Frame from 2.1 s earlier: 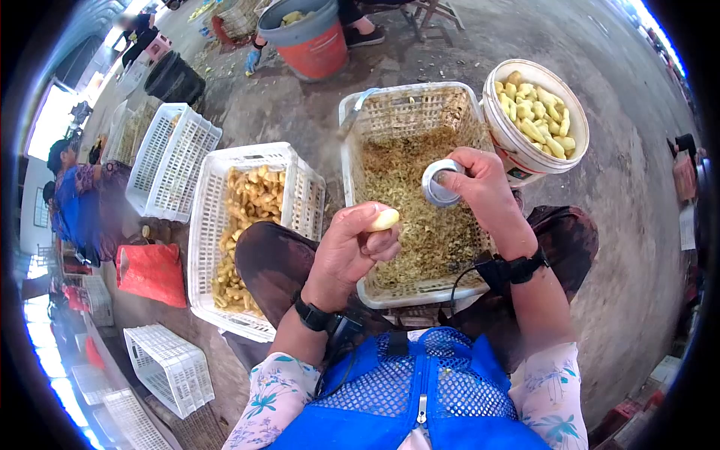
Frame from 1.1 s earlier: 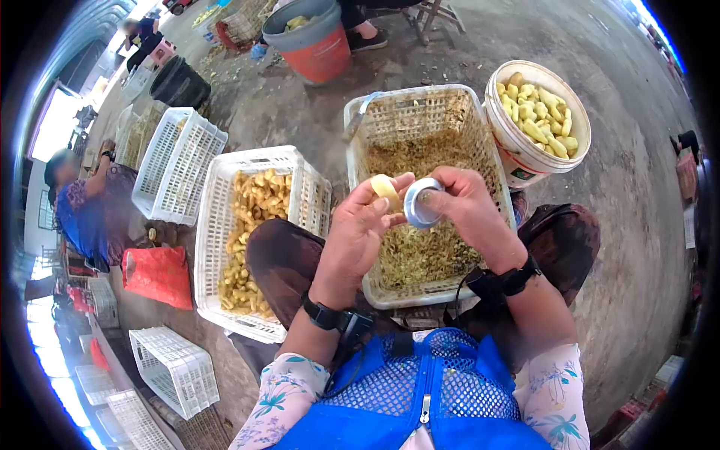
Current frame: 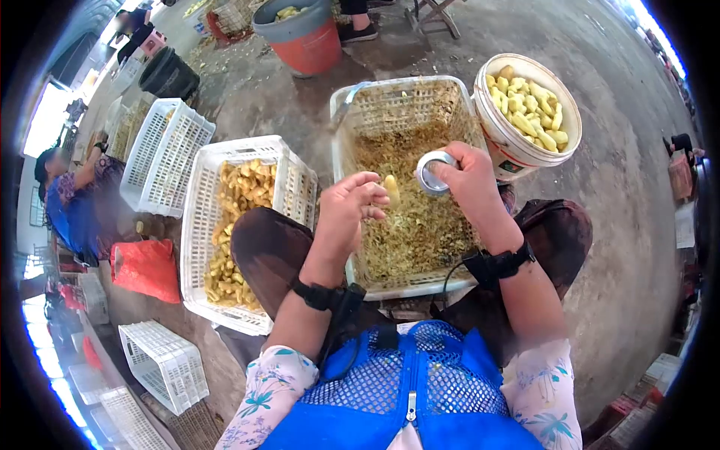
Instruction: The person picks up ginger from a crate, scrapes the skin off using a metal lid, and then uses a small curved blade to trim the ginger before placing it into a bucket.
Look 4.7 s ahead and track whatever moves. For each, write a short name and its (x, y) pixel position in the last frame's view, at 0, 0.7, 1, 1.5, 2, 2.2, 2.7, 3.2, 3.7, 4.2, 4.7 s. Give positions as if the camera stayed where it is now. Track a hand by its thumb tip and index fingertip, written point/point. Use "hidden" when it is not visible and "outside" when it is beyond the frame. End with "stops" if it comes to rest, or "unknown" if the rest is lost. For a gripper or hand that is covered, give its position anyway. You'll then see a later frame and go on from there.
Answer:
round metal lid: (436, 173) (532, 190) (526, 187) (494, 183) (454, 186) (463, 170) (446, 177) (435, 189) (432, 191) (461, 166) (452, 179)
small pale ginger piece: (391, 190) (415, 181) (424, 177) (440, 171) (423, 194) (407, 185) (406, 197) (405, 192) (405, 198) (404, 202) (404, 204)
left hand: (371, 186)/(379, 179) (383, 196)/(374, 197) (382, 203)/(377, 204) (441, 178)/(443, 163) (424, 206)/(434, 190) (407, 198)/(417, 182) (403, 211)/(411, 194) (404, 199)/(413, 189) (402, 202)/(416, 195) (397, 195)/(412, 193) (402, 217)/(409, 203)
right hand: (434, 169)/(437, 167) (532, 183)/(530, 180) (523, 181)/(525, 184) (492, 183)/(491, 171) (454, 182)/(454, 179) (461, 167)/(461, 164) (445, 172)/(445, 168) (436, 183)/(433, 173) (431, 189)/(433, 181) (457, 162)/(461, 160) (452, 178)/(460, 177)

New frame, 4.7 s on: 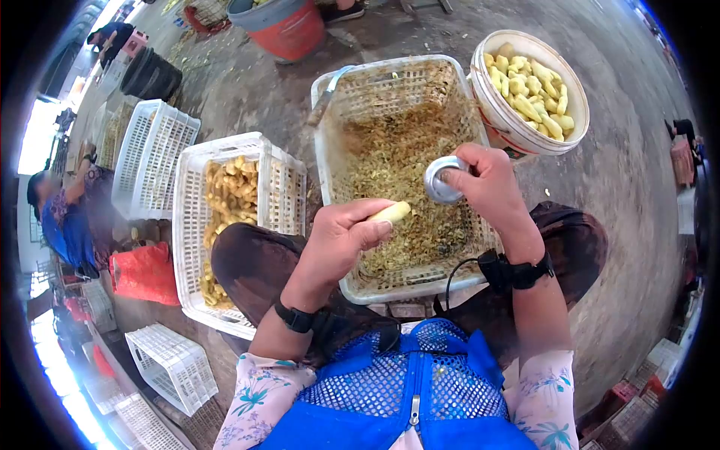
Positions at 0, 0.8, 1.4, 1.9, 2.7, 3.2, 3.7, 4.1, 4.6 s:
round metal lid: (447, 180) (421, 196) (427, 193) (437, 187) (439, 183) (433, 187) (427, 190) (422, 197) (428, 197)
small pale ginger piece: (391, 214) (390, 200) (392, 202) (396, 196) (396, 190) (397, 194) (395, 194) (392, 204) (393, 205)
left hand: (390, 230)/(398, 211) (382, 199)/(404, 190) (383, 197)/(406, 190) (378, 190)/(399, 187) (383, 193)/(398, 185) (385, 195)/(401, 190) (387, 198)/(396, 183) (389, 197)/(404, 191) (386, 196)/(406, 197)
right hand: (446, 179)/(456, 177) (417, 194)/(415, 183) (425, 191)/(421, 181) (429, 181)/(426, 174) (434, 180)/(432, 174) (432, 181)/(431, 177) (423, 184)/(425, 182) (419, 190)/(417, 182) (427, 191)/(422, 184)

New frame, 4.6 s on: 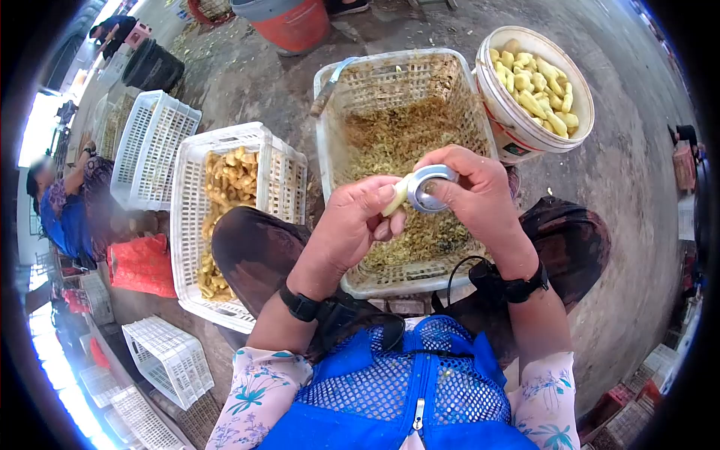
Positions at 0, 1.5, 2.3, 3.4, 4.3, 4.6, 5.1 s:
round metal lid: (432, 188) (435, 204) (449, 183) (462, 174) (429, 204) (451, 188) (450, 180)
small pale ginger piece: (396, 196) (393, 219) (403, 214) (401, 214) (394, 214) (397, 217) (387, 213)
left hand: (389, 185)/(410, 188) (393, 237)/(404, 220) (396, 210)/(412, 216) (401, 232)/(412, 208) (403, 226)/(409, 214) (402, 233)/(408, 209) (382, 204)/(405, 212)
right hand: (431, 181)/(426, 174) (435, 196)/(428, 189) (445, 181)/(440, 174) (455, 171)/(455, 166) (427, 200)/(424, 191) (450, 184)/(447, 180) (448, 175)/(449, 173)

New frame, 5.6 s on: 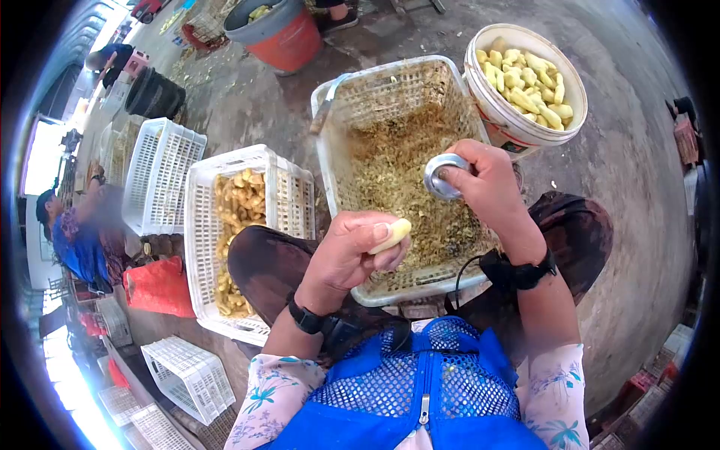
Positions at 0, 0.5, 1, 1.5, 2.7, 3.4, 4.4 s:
round metal lid: (447, 177) (452, 193) (478, 208) (532, 225) (409, 210) (349, 209) (413, 182)
small pale ginger piece: (390, 235) (395, 236) (412, 211) (537, 106) hidden hidden hidden
large branched ginger piece: hidden hidden hidden hidden hidden (206, 219) (382, 184)
left hand: (389, 224)/(409, 234) (401, 255)/(402, 230) (419, 220)/(416, 205) (530, 107)/(531, 98) (275, 232)/(277, 230) (194, 218)/(207, 208) (364, 190)/(395, 173)
right hand: (443, 177)/(446, 170) (450, 190)/(459, 189) (477, 203)/(489, 206) (529, 227)/(527, 215) (404, 202)/(417, 205) (350, 206)/(345, 200) (411, 177)/(413, 164)

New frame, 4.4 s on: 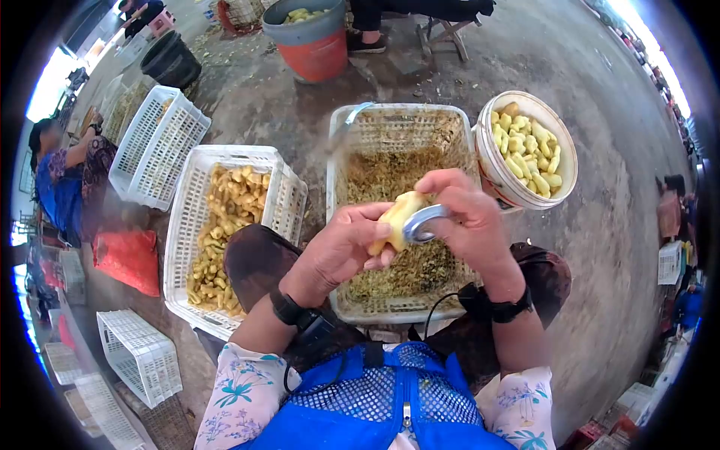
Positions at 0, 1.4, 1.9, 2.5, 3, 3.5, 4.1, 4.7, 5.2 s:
round metal lid: (426, 224) (396, 236) (408, 230) (418, 235) (413, 231) (410, 225) (409, 227) (438, 200) (424, 213)
large branched ginger piece: (398, 219) (370, 241) (379, 240) (383, 228) (382, 229) (380, 237) (382, 237) (383, 236) (384, 229)
left hand: (386, 223)/(408, 212) (377, 255)/(381, 235) (375, 231)/(393, 226) (370, 227)/(389, 218) (378, 252)/(387, 224) (381, 257)/(384, 229) (380, 250)/(382, 229) (380, 255)/(379, 231) (379, 245)/(386, 223)
right hand: (425, 220)/(430, 210) (397, 227)/(395, 217) (406, 229)/(402, 219) (419, 231)/(423, 226) (416, 219)/(413, 209) (419, 217)/(417, 208) (414, 219)/(414, 206) (433, 198)/(431, 187) (424, 210)/(422, 197)

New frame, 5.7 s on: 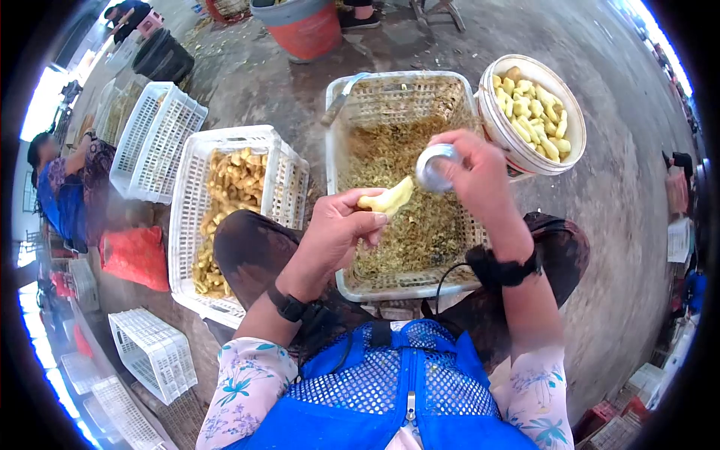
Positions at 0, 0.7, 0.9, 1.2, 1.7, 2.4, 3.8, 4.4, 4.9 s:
round metal lid: (438, 168) (438, 162) (416, 184) (435, 165) (413, 184) (451, 158) (416, 186) (412, 198) (391, 208)
large branched ginger piece: (388, 199) (378, 198) (368, 191) (376, 192) (373, 200) (382, 202) (377, 210) (365, 204) (363, 169)
left hand: (383, 218)/(390, 194) (365, 205)/(380, 187) (354, 188)/(378, 177) (357, 184)/(383, 179) (357, 189)/(386, 204) (379, 224)/(385, 195) (380, 229)/(379, 210) (381, 217)/(381, 185) (369, 178)/(367, 155)
right hand: (438, 164)/(437, 151) (436, 159)/(434, 146) (414, 181)/(410, 169) (430, 163)/(431, 150) (409, 180)/(409, 166) (449, 151)/(460, 156) (417, 179)/(422, 174) (405, 193)/(402, 185) (386, 206)/(385, 198)

